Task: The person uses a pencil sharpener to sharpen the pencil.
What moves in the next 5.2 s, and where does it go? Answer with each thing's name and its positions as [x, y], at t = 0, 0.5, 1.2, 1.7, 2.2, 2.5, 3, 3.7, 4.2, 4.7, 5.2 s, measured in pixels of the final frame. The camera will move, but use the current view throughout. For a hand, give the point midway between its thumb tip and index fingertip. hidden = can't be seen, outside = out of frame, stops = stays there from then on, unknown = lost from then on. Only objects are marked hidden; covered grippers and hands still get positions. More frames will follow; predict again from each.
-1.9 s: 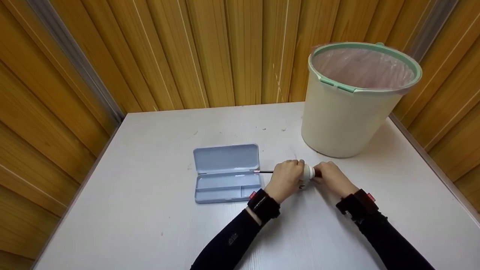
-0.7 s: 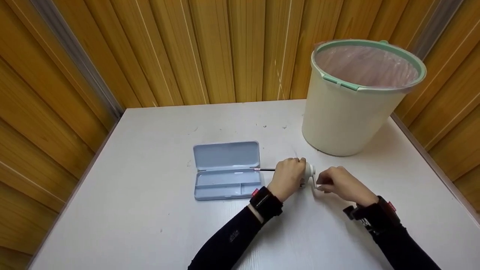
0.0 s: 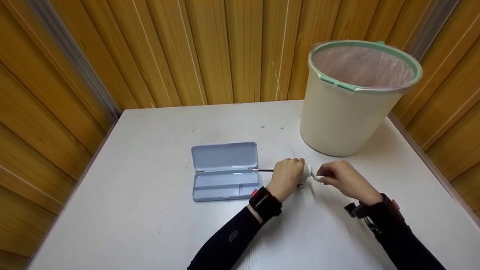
right hand: [322, 184] [322, 176] [322, 169] [321, 166] [316, 160] [315, 161] [313, 165] [319, 178] [317, 187] [319, 192] [322, 191]

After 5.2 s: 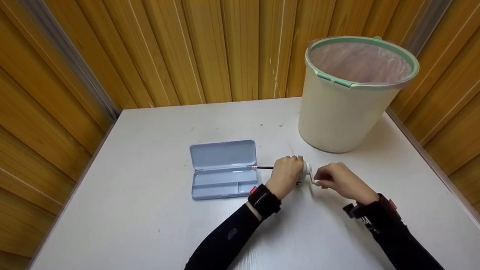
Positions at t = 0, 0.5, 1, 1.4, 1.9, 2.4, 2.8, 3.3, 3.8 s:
right hand: [320, 188] [320, 181] [319, 175] [319, 169] [320, 164] [319, 161] [317, 158] [314, 156] [312, 159]

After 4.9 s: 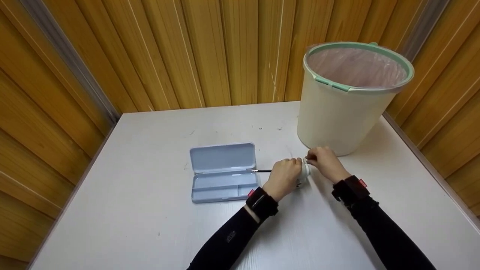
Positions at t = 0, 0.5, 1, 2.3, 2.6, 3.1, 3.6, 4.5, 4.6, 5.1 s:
right hand: [310, 163] [311, 164] [311, 169] [317, 189] [316, 191] [317, 192] [318, 187] [318, 173] [318, 172] [318, 168]

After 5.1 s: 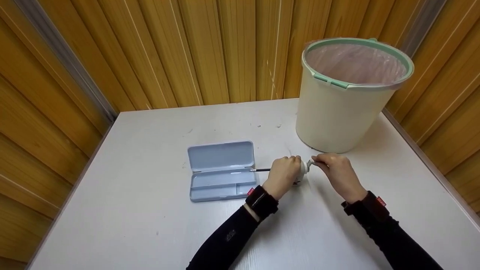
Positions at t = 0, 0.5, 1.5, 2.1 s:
right hand: [317, 165] [315, 162] [309, 159] [308, 166]

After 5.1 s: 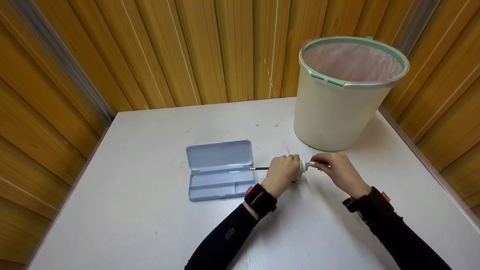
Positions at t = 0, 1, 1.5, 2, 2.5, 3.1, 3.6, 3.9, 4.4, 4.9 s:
right hand: [315, 167] [313, 157] [312, 155] [309, 154] [307, 160] [307, 164] [307, 163] [309, 165] [312, 168] [310, 183]

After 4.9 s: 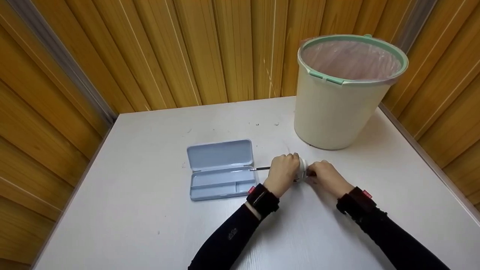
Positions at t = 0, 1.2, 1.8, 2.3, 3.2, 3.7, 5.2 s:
right hand: [311, 181] [315, 184] [316, 178] [316, 166] [313, 156] [312, 155] [308, 162]

